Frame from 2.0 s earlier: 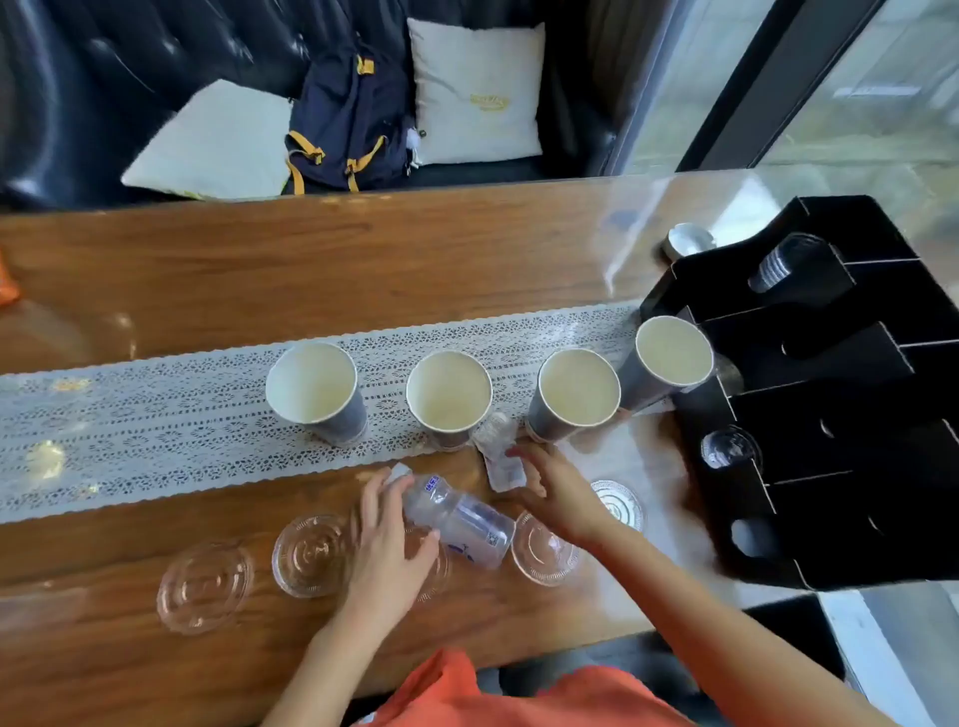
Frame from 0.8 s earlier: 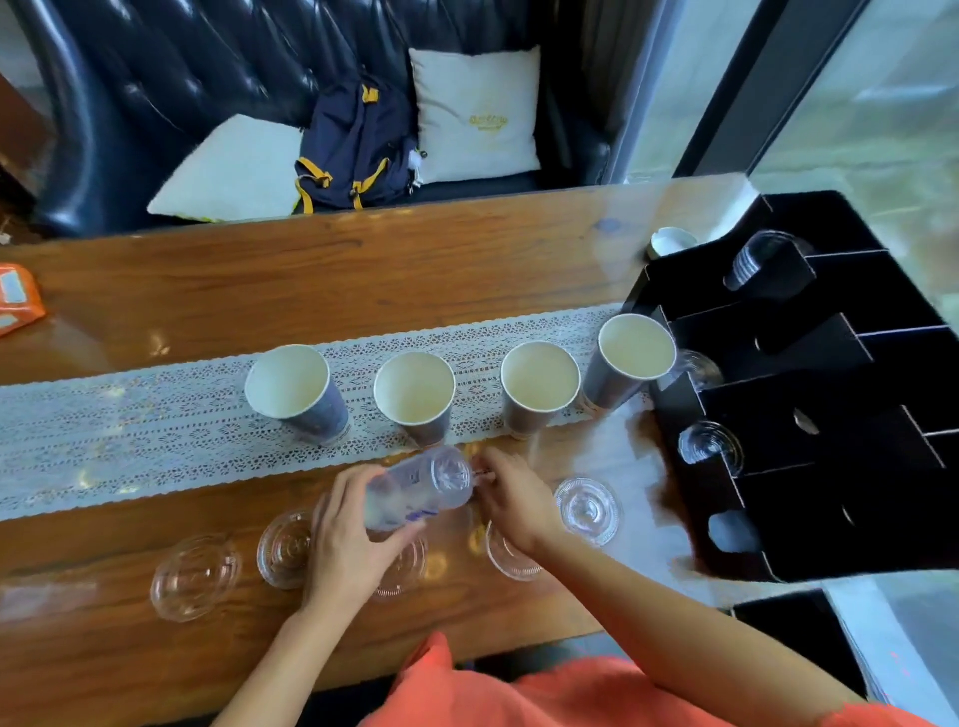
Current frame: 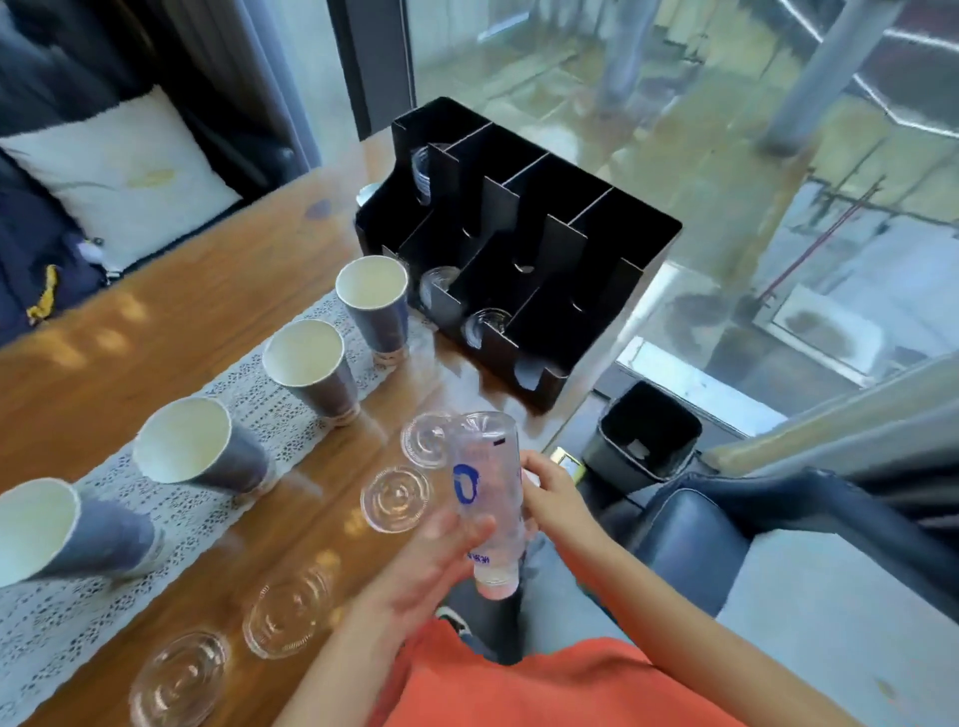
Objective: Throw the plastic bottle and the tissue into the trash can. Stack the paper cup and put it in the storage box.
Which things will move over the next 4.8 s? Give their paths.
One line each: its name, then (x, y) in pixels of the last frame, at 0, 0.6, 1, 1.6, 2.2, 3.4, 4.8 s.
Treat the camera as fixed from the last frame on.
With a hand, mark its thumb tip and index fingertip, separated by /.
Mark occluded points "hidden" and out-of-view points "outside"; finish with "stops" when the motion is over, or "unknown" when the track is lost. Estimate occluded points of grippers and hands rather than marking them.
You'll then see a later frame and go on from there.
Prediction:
clear plastic bottle with blue logo: (487, 499) (669, 458) (715, 433) (720, 424) (687, 439) (753, 365) hidden
crumpled white tissue: (521, 476) (676, 481) hidden hidden hidden hidden hidden
left hand: (511, 519)/(518, 491) (695, 480)/(674, 482) (730, 460)/(704, 457) (718, 442)/(702, 436) (673, 436)/(654, 428) (751, 373)/(742, 344) (367, 408)/(298, 342)
right hand: (502, 471)/(498, 483) (683, 471)/(665, 474) (719, 438)/(711, 439) (706, 420)/(709, 427) (682, 442)/(674, 445) (745, 403)/(750, 382) (404, 374)/(380, 324)

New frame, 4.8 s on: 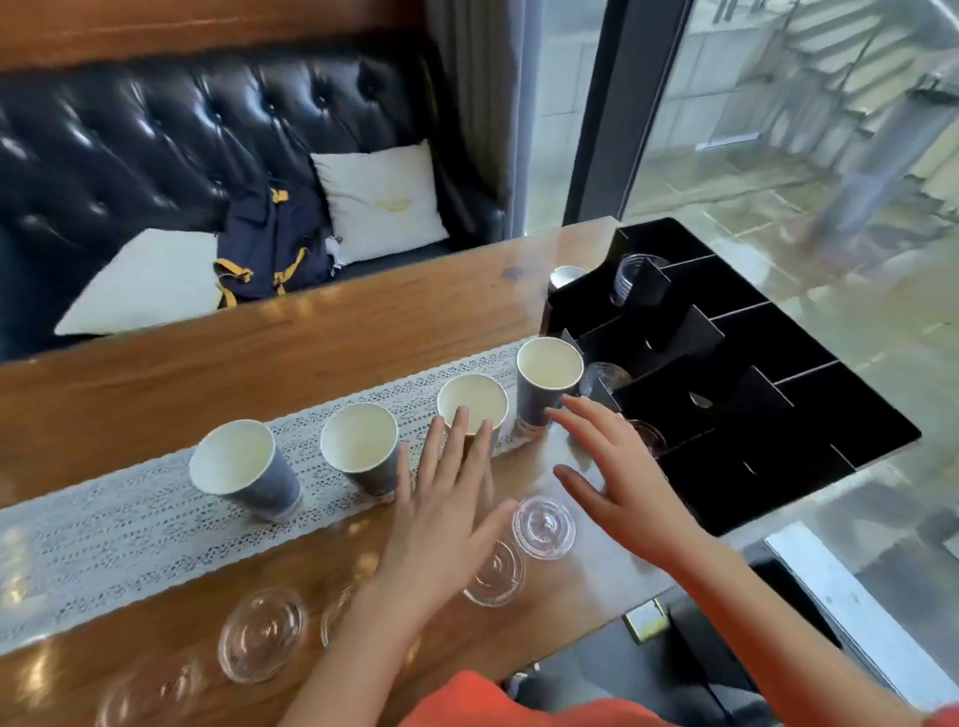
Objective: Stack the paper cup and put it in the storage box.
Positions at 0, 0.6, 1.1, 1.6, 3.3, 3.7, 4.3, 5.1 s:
blue paper cup: (246, 468) (246, 468) (246, 468) (230, 473) (239, 497) (269, 501) (271, 504) (390, 469)
blue paper cup: (363, 447) (363, 447) (363, 447) (349, 459) (213, 454) (242, 470) (305, 461) (386, 448)
left hand: (514, 489)/(482, 408) (411, 503)/(355, 445) (262, 486)/(160, 440) (262, 480)/(155, 424) (286, 493)/(233, 450) (289, 485)/(243, 440) (252, 486)/(251, 449) (420, 473)/(356, 443)
right hand: (553, 468)/(548, 412) (473, 466)/(449, 425) (330, 481)/(316, 396) (333, 491)/(316, 423) (188, 478)/(171, 400) (197, 475)/(209, 421) (206, 475)/(204, 437) (437, 460)/(419, 419)

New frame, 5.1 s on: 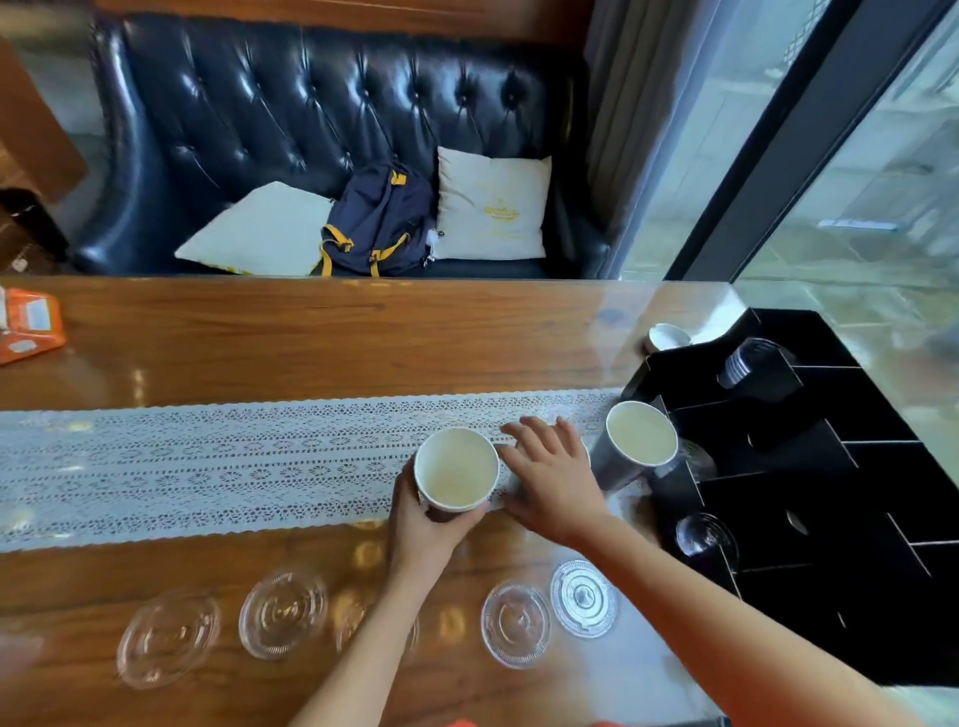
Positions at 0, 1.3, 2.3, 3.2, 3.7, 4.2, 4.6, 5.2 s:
blue paper cup: (453, 492) (485, 489) (481, 482) (546, 474) (556, 468) (560, 466) (563, 468) (559, 477)
blue paper cup: (456, 471) (484, 480) (480, 475) (548, 461) (555, 453) (559, 451) (562, 462) hidden
blue paper cup: hidden (501, 435) (478, 449) (544, 446) (551, 433) (550, 435) (557, 457) hidden
blue paper cup: (632, 444) (632, 444) (632, 444) (614, 440) (627, 445) (617, 371) (573, 415) (544, 425)
left hand: (484, 509)/(428, 456) (525, 498)/(475, 453) (524, 483)/(466, 444) (584, 487)/(524, 444) (593, 475)/(530, 430) (600, 461)/(533, 425) (605, 469)/(539, 428) (592, 452)/(547, 410)
right hand: (502, 499)/(494, 451) (490, 453)/(451, 382) (465, 408)/(465, 401) (595, 444)/(604, 392) (609, 418)/(604, 375) (601, 339)/(588, 294) (548, 405)/(548, 371) (518, 409)/(524, 391)

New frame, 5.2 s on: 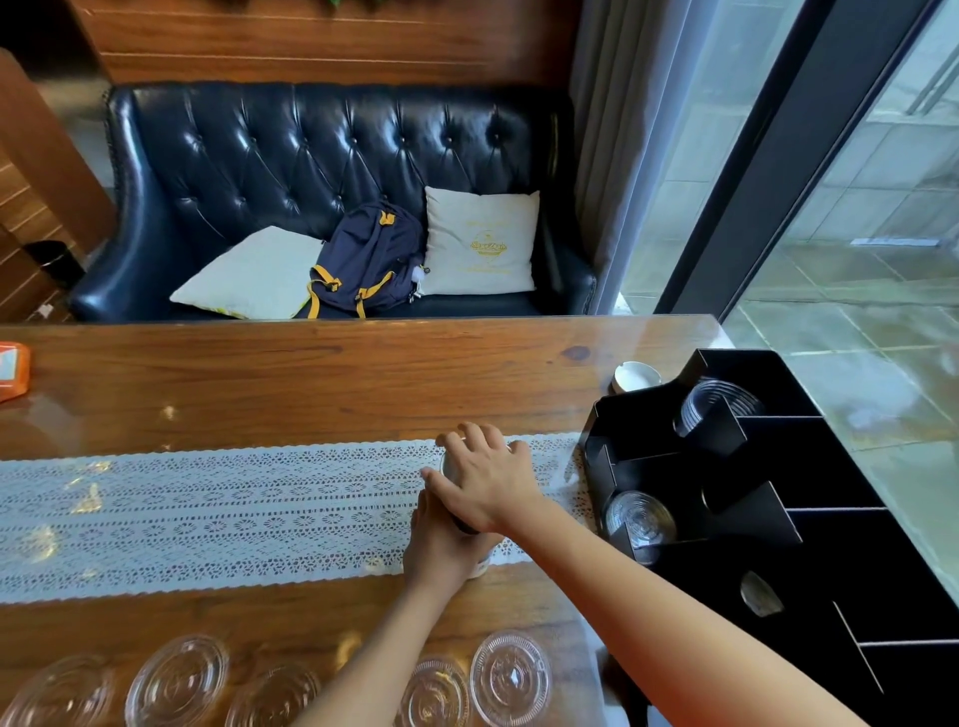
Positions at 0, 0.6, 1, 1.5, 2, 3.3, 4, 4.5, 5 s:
blue paper cup: (472, 543) (473, 543) (473, 541) (471, 545) (469, 549) outside outside outside outside
blue paper cup: hidden hidden hidden hidden (456, 532) outside outside hidden hidden
blue paper cup: hidden hidden hidden hidden (448, 519) outside outside hidden hidden
blue paper cup: (458, 483) (461, 482) (462, 482) (445, 500) (425, 520) outside outside hidden hidden
left hand: (505, 515)/(468, 465) (501, 520)/(473, 485) (502, 523)/(478, 477) (477, 538)/(453, 484) (483, 581)/(445, 526) outside outside/(835, 601) outside/(795, 586) outside/(778, 582)
right hand: (423, 467)/(443, 444) (434, 475)/(445, 445) (429, 466)/(442, 437) (419, 493)/(433, 470) (541, 557)/(515, 554) outside outside outside outside/(940, 696)

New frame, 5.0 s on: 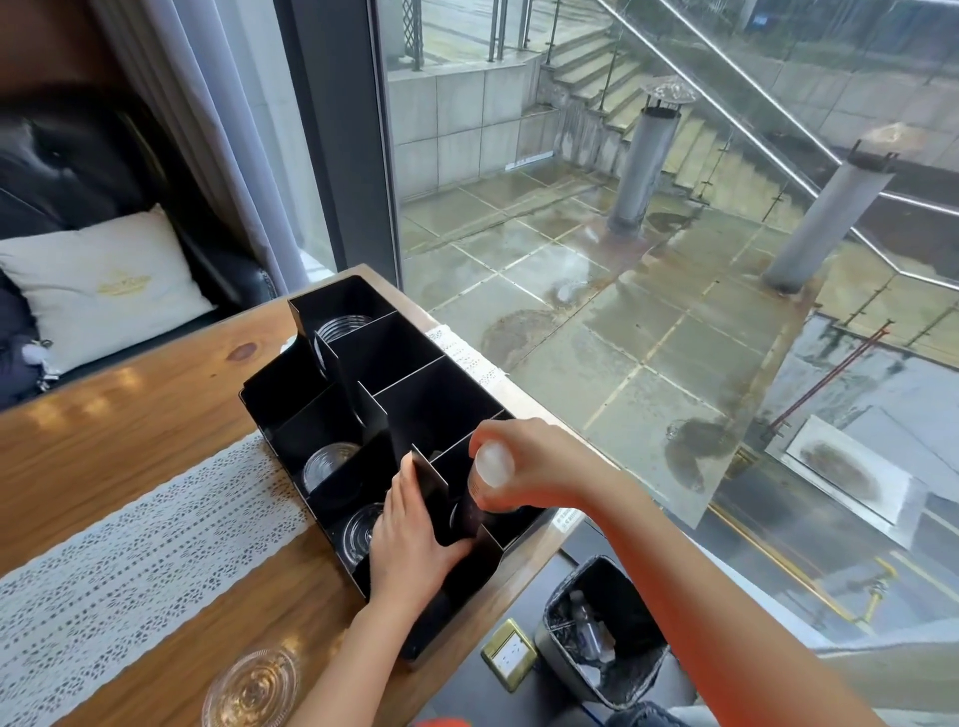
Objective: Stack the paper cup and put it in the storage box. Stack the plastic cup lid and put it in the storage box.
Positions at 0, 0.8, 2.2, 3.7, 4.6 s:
clear plastic cup lid: (252, 693) (252, 693) (262, 706) outside outside
left hand: (477, 537)/(401, 451) (466, 528)/(412, 443) outside outside outside
right hand: (486, 493)/(478, 460) (454, 509)/(466, 470) outside/(252, 690) outside outside

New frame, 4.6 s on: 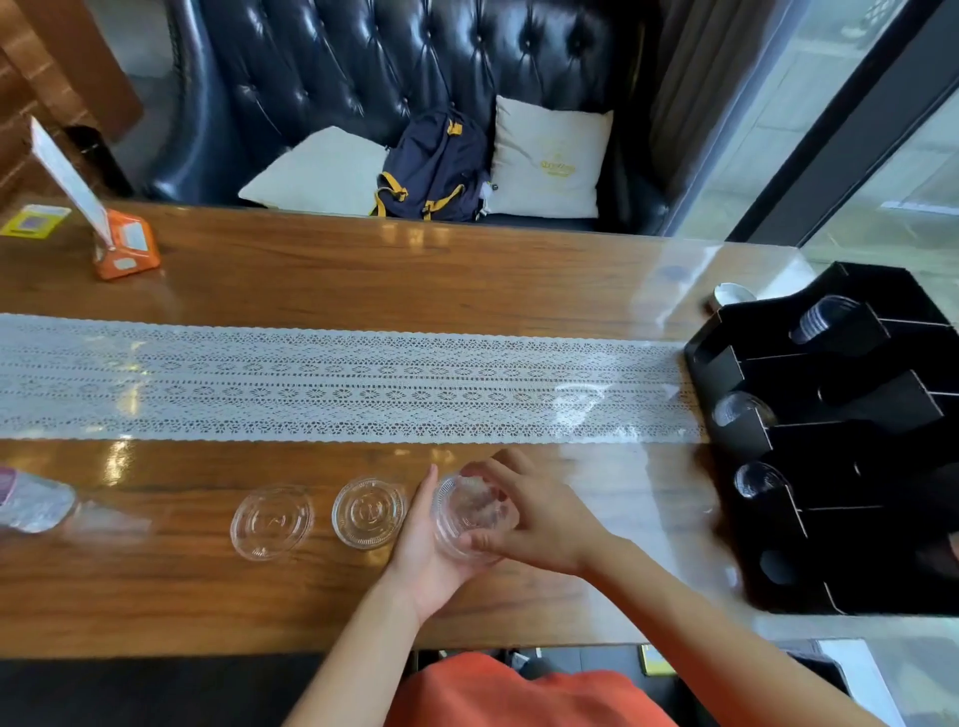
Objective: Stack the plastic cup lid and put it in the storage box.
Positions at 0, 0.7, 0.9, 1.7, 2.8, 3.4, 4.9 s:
clear plastic cup lid: (472, 513) (501, 493) (501, 500) (379, 541) (291, 496) (282, 503) (278, 492)
clear plastic cup lid: (468, 519) (512, 497) (515, 504) (383, 541) (256, 499) (246, 509) (235, 496)
clear plastic cup lid: hidden hidden hidden (454, 536) (461, 537) (366, 476) (326, 486)
left hand: (443, 463)/(500, 484) (466, 450)/(511, 460) (471, 451)/(510, 457) (380, 508)/(385, 494) (290, 442)/(330, 452) (268, 448)/(321, 462) (273, 435)/(322, 443)
right hand: (462, 537)/(459, 469) (502, 521)/(474, 460) (495, 529)/(479, 469) (457, 523)/(441, 504) (440, 568)/(438, 513) (339, 498)/(329, 444) (269, 492)/(296, 447)

